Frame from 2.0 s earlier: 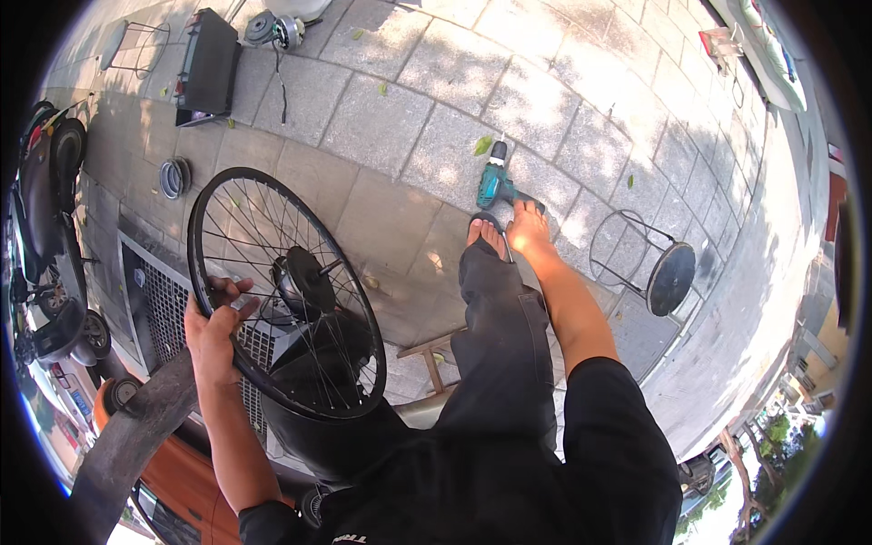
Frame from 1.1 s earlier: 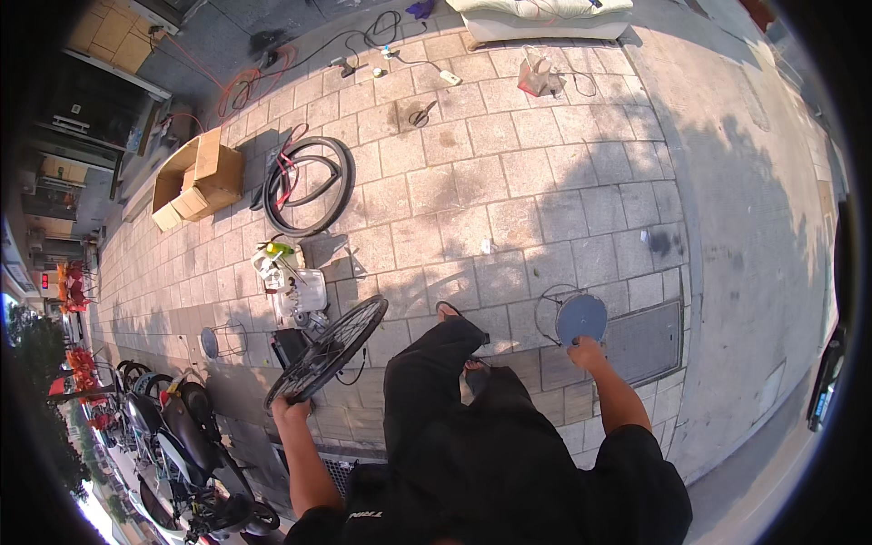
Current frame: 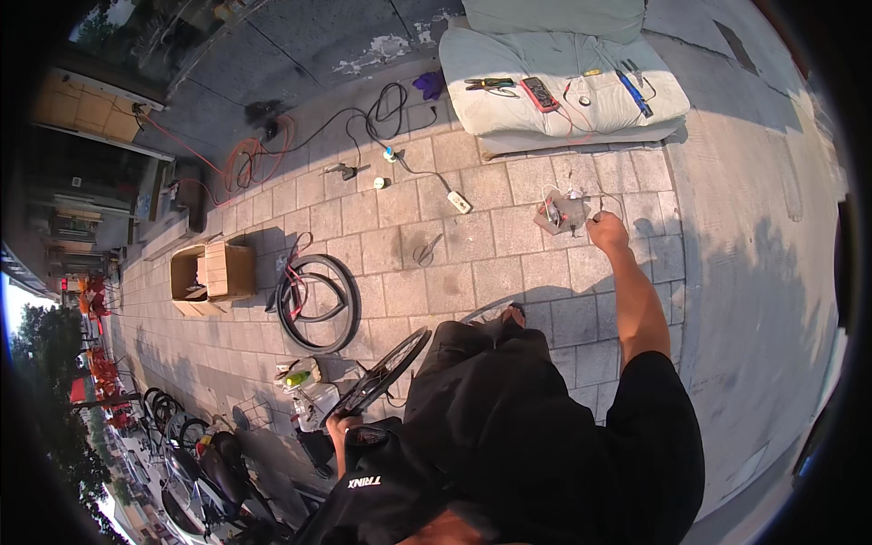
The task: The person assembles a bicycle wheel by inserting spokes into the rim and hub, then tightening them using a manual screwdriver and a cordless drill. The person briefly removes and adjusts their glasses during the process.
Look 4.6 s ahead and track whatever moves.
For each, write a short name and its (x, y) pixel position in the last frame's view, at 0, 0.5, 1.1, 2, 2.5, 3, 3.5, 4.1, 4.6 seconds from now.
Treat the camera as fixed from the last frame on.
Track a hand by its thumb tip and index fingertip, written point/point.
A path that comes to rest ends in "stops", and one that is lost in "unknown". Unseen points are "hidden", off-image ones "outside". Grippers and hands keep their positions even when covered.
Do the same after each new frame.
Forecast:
black spoked bicycle wheel with hub motor: (380, 375) (414, 318) (429, 297) (462, 404) (452, 506) (433, 534) (405, 533) (388, 520) (400, 524)
black-framed glasses with orange tips: (500, 91) (500, 91) (505, 97) (446, 245) (407, 339) (379, 443) (375, 504) (361, 521) (349, 537)
left hand: (345, 415)/(345, 417) (357, 361)/(361, 359) (374, 344)/(387, 341) (437, 433)/(443, 430) (443, 539)/(445, 537) outside outside (379, 533)/(382, 533) (383, 535)/(383, 529)
right hand: (588, 225)/(596, 225) (538, 135)/(541, 134) (526, 117)/(527, 118) (518, 212)/(524, 205) (410, 335)/(411, 321) (383, 439)/(382, 431) (383, 498)/(387, 492) (372, 518)/(376, 513) (360, 538)/(356, 534)

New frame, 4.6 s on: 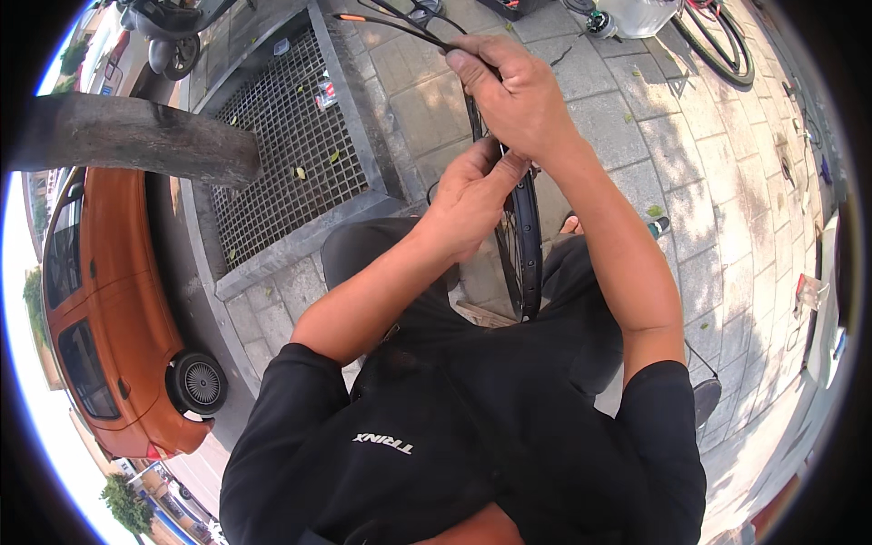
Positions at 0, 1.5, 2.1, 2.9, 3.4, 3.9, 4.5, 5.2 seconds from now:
black spoked bicycle wheel with hub motor: (511, 204) (484, 218) (490, 223) (508, 219) (483, 239) stops
black-framed glasses with orange tips: (420, 22) (423, 45) (419, 57) (409, 106) (412, 185) (396, 221) (386, 366) outside
left hand: (524, 159)/(526, 151) outside (565, 522)/(591, 502) (330, 161)/(328, 137) (367, 226)/(362, 200) (340, 262)/(334, 239) (294, 402)/(302, 370) outside
right hand: (458, 64)/(456, 49) (479, 71)/(480, 54) (466, 81)/(466, 66) (479, 119)/(472, 106) (455, 153)/(444, 135) (463, 180)/(450, 149) (495, 314)/(475, 258) unknown

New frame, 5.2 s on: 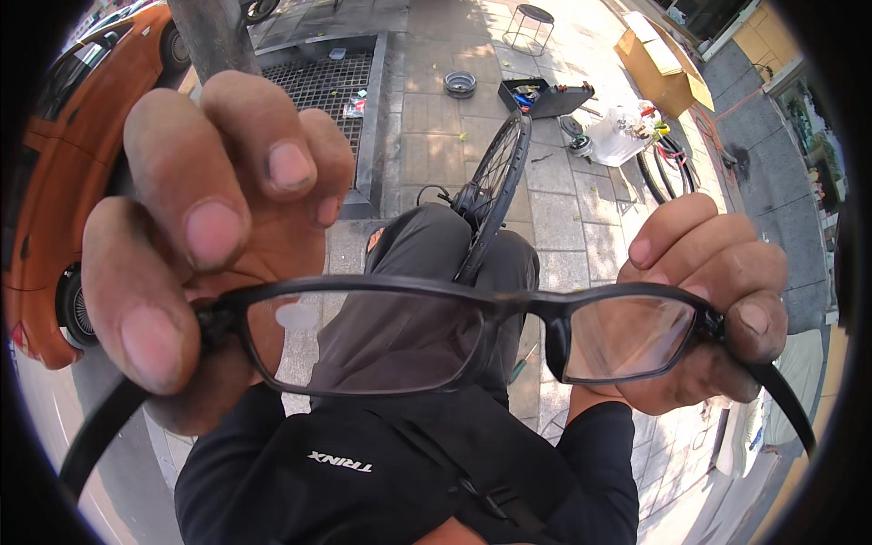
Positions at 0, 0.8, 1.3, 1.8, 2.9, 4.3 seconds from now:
teal cordless drill: (557, 315) (557, 315) (557, 315) hidden (559, 327) (616, 217)
left hand: (208, 439)/(172, 384) (57, 405)/(31, 352) (62, 293)/(46, 190) (502, 197)/(487, 156) (485, 176)/(476, 142) (531, 211)/(503, 174)

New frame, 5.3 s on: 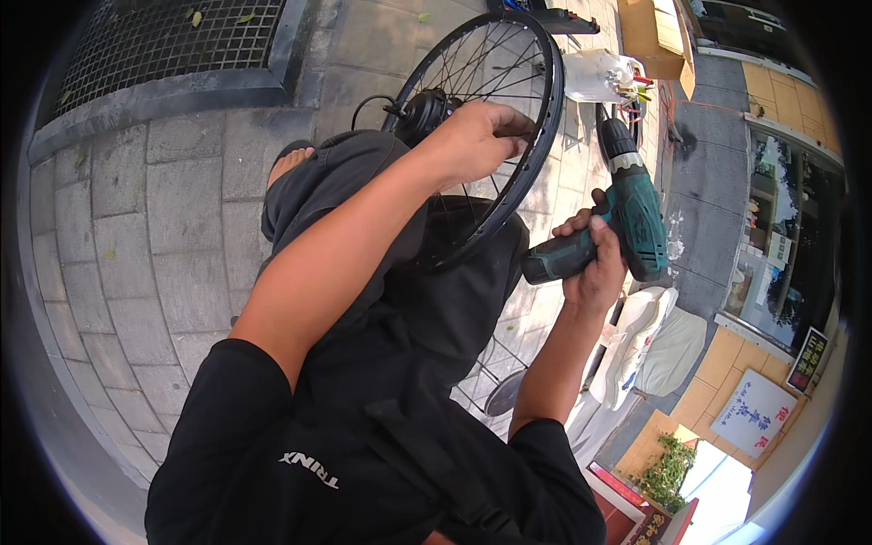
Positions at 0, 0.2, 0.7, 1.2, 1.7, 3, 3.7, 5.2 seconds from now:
black spoked bicycle wheel with hub motor: (466, 136) (467, 135) (471, 131) (495, 154) (493, 165) (510, 173) (519, 172) (510, 171)
teal cordless drill: (629, 215) (626, 207) (601, 174) (618, 210) (612, 212) (609, 270) (626, 255) (647, 230)
left hand: (518, 145)/(531, 134) (513, 142)/(519, 131) (530, 142)/(530, 135) (565, 181)/(565, 178) (558, 180)/(564, 176) (529, 190)/(537, 187) (536, 194)/(543, 189) (530, 196)/(540, 192)
right hand: (593, 220)/(594, 195) (592, 207)/(600, 186) (569, 165)/(578, 162) (593, 201)/(594, 202) (589, 201)/(592, 200) (593, 290)/(601, 274) (615, 274)/(615, 263) (664, 232)/(665, 201)

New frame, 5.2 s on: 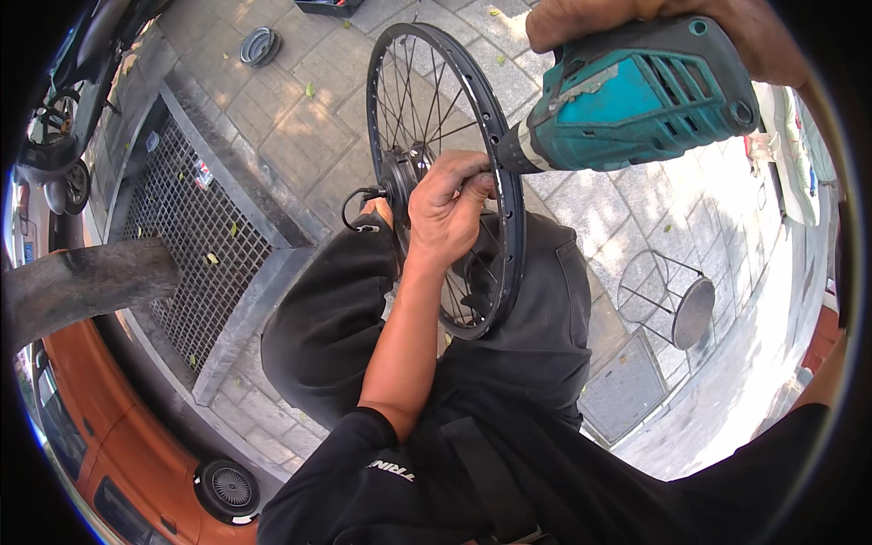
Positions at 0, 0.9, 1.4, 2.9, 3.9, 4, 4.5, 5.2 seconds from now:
black spoked bicycle wheel with hub motor: (444, 180) (454, 186) (456, 191) (459, 191) (451, 200) (454, 202) (455, 194) (453, 184)
teal cordless drill: (634, 102) (700, 101) (740, 88) (727, 94) (722, 219) (700, 226) (664, 230) (661, 231)
left hand: (491, 178)/(494, 162) (495, 188)/(511, 170) (491, 186)/(514, 167) (493, 181)/(515, 167) (509, 217)/(510, 200) (506, 217)/(507, 199) (503, 217)/(499, 205) (494, 222)/(489, 210)
right hand: (649, 92)/(573, 47) (723, 166)/(701, 132) (747, 160)/(725, 109) (733, 167)/(709, 120) (701, 259)/(698, 219) (681, 266)/(680, 229) (647, 278)/(648, 244) (634, 297)/(638, 261)

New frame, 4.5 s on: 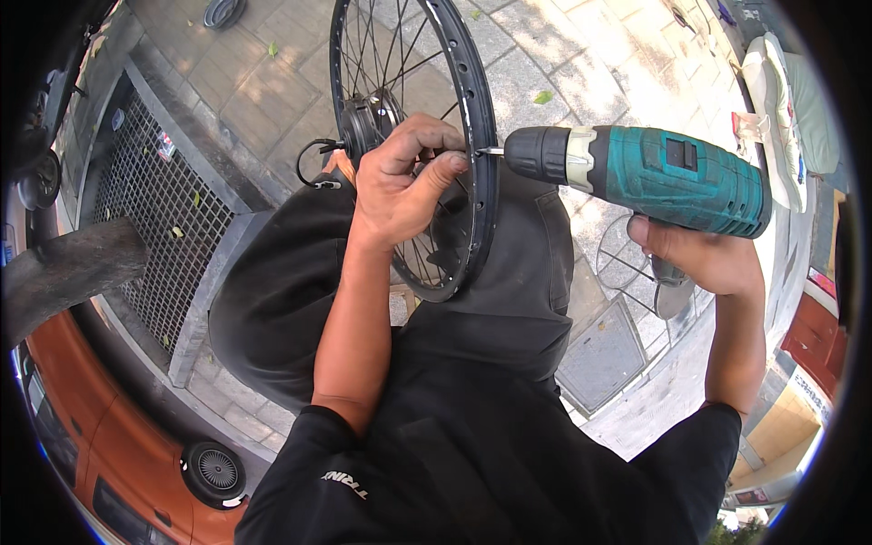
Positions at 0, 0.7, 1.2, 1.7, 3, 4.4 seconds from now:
black spoked bicycle wheel with hub motor: (411, 136) (408, 125) (419, 132) (418, 141) (414, 141) (411, 155)
teal cordless drill: (657, 177) (657, 174) (683, 190) (720, 168) (730, 167) (652, 280)
left hand: (467, 160)/(462, 147) (457, 166)/(451, 153) (466, 168)/(465, 155) (485, 156)/(486, 145) (488, 152)/(489, 143) (475, 184)/(476, 164)
right hand: (637, 231)/(638, 193) (627, 250)/(630, 208) (657, 246)/(659, 199) (702, 240)/(694, 187) (708, 237)/(697, 188) (610, 316)/(618, 283)

